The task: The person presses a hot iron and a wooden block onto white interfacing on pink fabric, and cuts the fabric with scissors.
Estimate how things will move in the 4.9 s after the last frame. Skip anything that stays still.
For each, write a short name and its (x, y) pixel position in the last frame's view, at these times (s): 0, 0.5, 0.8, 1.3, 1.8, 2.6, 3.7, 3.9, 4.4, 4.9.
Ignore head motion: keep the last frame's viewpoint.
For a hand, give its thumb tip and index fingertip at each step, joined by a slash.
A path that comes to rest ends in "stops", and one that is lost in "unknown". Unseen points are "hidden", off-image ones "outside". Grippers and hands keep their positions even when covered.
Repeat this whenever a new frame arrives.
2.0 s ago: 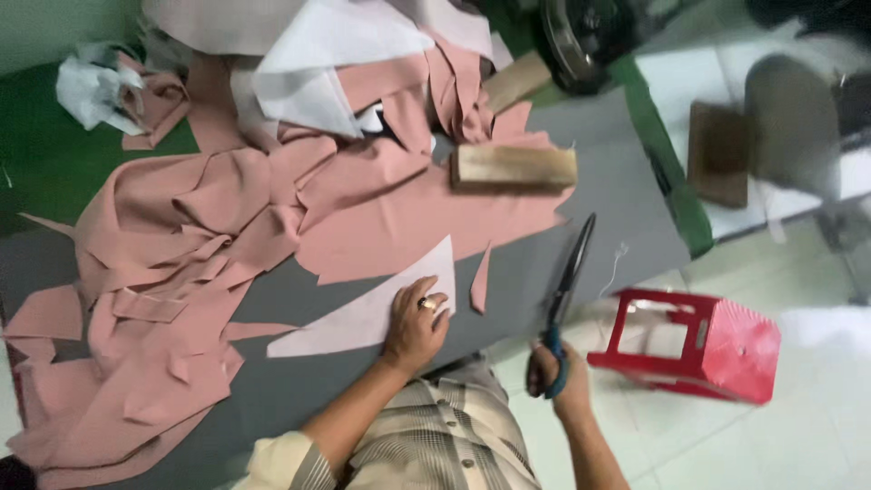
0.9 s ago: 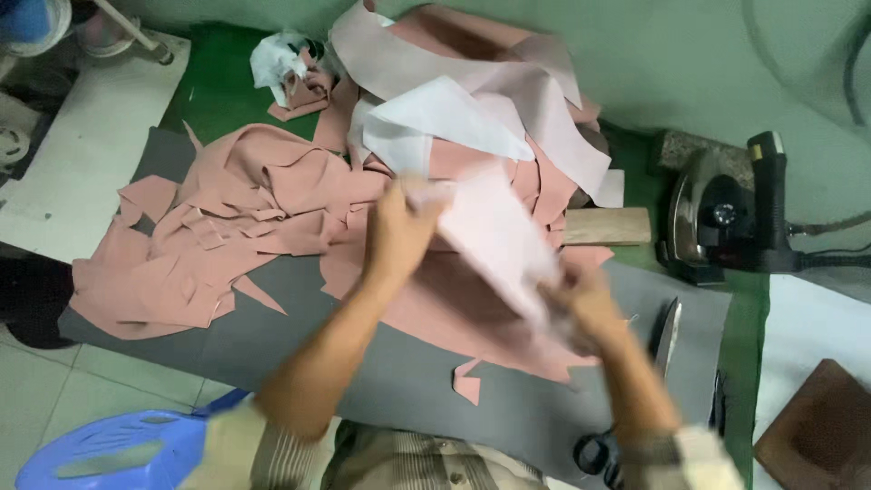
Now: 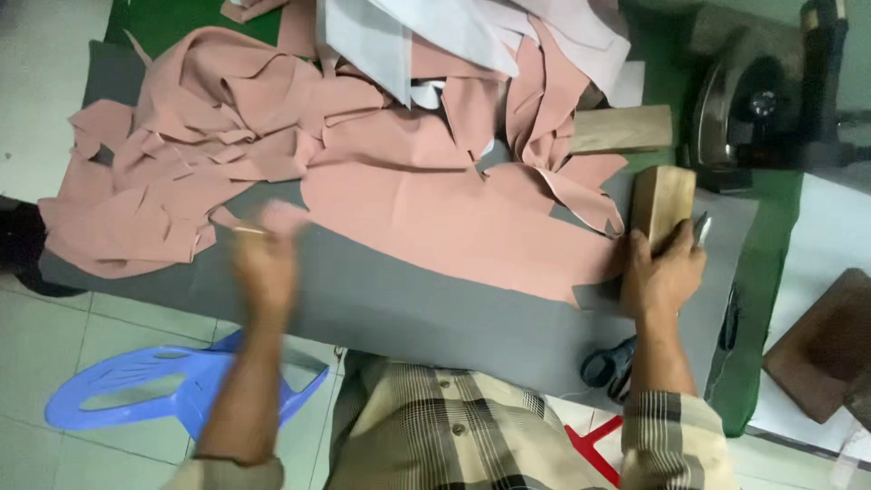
thick wooden block: (661, 218) (665, 244) stops
curved pink fabric panel: (456, 229) (451, 227) (425, 255) (415, 290) (409, 285) (416, 283) stops
left hand: (306, 240)/(291, 226) (335, 214)/(322, 213) (299, 251)/(292, 255) (374, 319)/(371, 302) (315, 229)/(297, 213) (326, 290)/(322, 260) (339, 282)/(345, 276) (359, 250)/(361, 243) (444, 137)/(424, 133) (385, 76)/(386, 89)
right hand: (634, 234)/(688, 222) (562, 285)/(583, 298) (542, 317)/(553, 328) (500, 314)/(531, 293) (480, 299)/(513, 272) (543, 319)/(581, 305) (506, 315)/(519, 306) (534, 318)/(546, 309) (505, 324)/(517, 306) (483, 315)/(492, 297)

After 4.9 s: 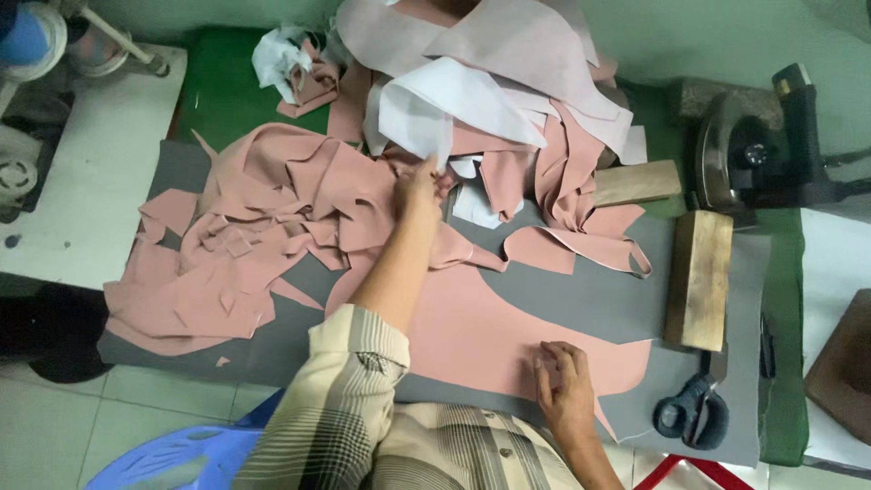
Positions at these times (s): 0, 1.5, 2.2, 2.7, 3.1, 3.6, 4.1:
tapered white interfacing piece: (475, 206) (649, 322) (483, 369) (425, 321) (449, 350) (493, 355) (493, 360)
left hand: (433, 153)/(433, 164) (432, 170)/(425, 172) (473, 345)/(461, 333) (369, 302)/(354, 289) (399, 327)/(379, 297) (449, 343)/(432, 303) (449, 343)/(437, 302)
right hand: (539, 363)/(545, 344) (701, 359)/(703, 352) (474, 390)/(467, 362) (493, 360)/(500, 357) (534, 370)/(543, 360) (607, 369)/(615, 359) (619, 379)/(637, 362)

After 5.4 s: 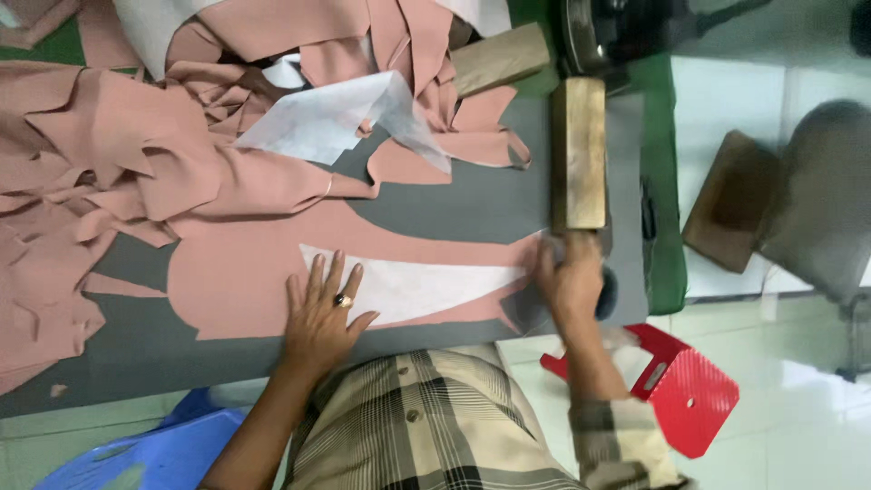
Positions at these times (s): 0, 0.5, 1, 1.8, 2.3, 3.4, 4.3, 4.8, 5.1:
black and steel steam iron: (619, 27) (630, 50) (639, 70) (426, 295) (422, 292) (509, 292) (481, 289) (473, 279) (495, 260)
left hand: (378, 314)/(362, 266) (405, 303)/(394, 300) (337, 299)/(325, 286) (355, 319)/(327, 268) (351, 315)/(318, 266) (406, 311)/(351, 278) (400, 304)/(344, 277) (435, 307)/(380, 274) (435, 307)/(381, 273)

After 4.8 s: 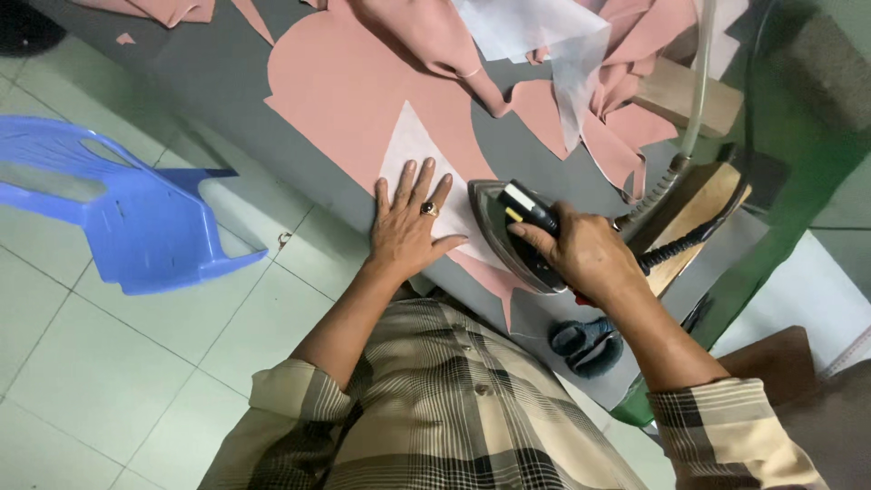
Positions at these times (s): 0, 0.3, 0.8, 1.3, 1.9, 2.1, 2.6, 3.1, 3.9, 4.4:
black and steel steam iron: (528, 238) (553, 243) (528, 273) (473, 241) (433, 211) (422, 203) (404, 185) (389, 172) (464, 236) (430, 172)
left hand: (467, 241)/(450, 176) (468, 241)/(451, 176) (440, 221)/(424, 171) (388, 196)/(367, 157) (366, 190)/(353, 147) (366, 190)/(352, 150) (358, 195)/(332, 150) (357, 195)/(332, 147) (404, 214)/(387, 172) (391, 200)/(373, 160)
right hand: (518, 224)/(552, 228) (549, 220)/(576, 233) (517, 272)/(543, 269) (453, 233)/(487, 229) (412, 199)/(451, 198) (398, 185)/(439, 186) (375, 166)/(421, 169) (355, 151)/(402, 152) (441, 204)/(471, 211) (405, 112)/(438, 130)

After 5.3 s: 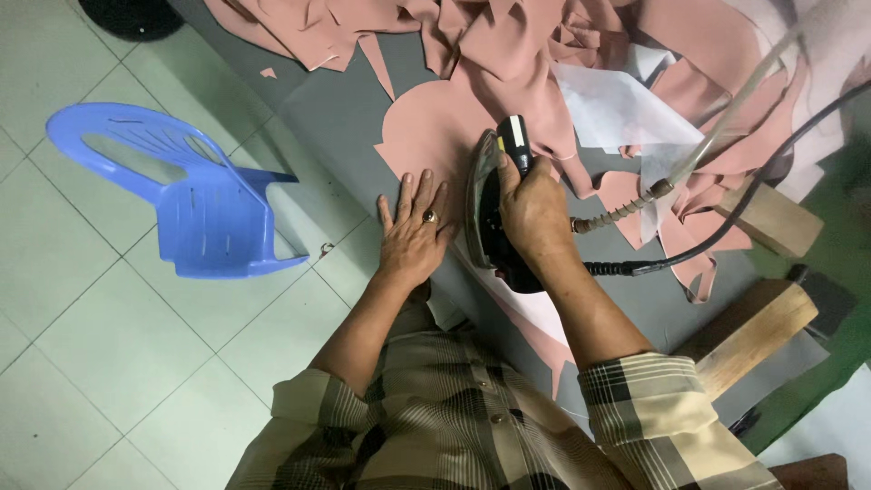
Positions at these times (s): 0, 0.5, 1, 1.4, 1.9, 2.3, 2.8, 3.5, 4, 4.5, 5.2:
black and steel steam iron: (508, 214) (507, 212) (508, 212) (509, 212) (509, 213) (509, 213) (508, 212) (508, 211) (508, 211) (501, 243) (485, 224)
left hand: (453, 225)/(445, 186) (449, 227)/(445, 185) (451, 229)/(445, 186) (449, 228)/(446, 185) (451, 226)/(445, 186) (452, 226)/(445, 185) (452, 228)/(444, 186) (449, 227)/(444, 185) (453, 225)/(445, 184) (441, 201)/(435, 166) (428, 181)/(428, 148)
right hand: (503, 154)/(523, 173) (503, 153)/(524, 174) (500, 153)/(521, 174) (500, 153)/(521, 173) (503, 154)/(522, 174) (504, 152)/(522, 175) (504, 153)/(524, 172) (503, 152)/(523, 171) (502, 153)/(523, 171) (481, 200)/(502, 212) (452, 200)/(475, 216)

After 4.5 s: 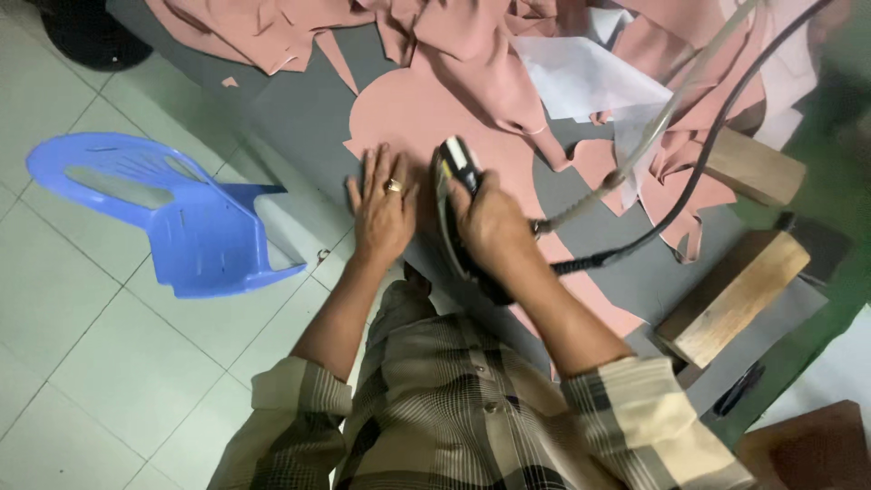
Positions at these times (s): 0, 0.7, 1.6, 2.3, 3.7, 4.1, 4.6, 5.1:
black and steel steam iron: (476, 225) (457, 207) (451, 204) (497, 260) (508, 228) (504, 220) stops
left hand: (416, 190)/(405, 156) (400, 172)/(397, 139) (400, 171)/(396, 138) (426, 197)/(420, 155) (452, 221)/(438, 171) (451, 218)/(434, 171) stops
right hand: (449, 183)/(475, 193) (421, 187)/(448, 201) (414, 179)/(439, 193) (463, 255)/(486, 256) (492, 193)/(516, 205) (488, 180)/(513, 195) stops

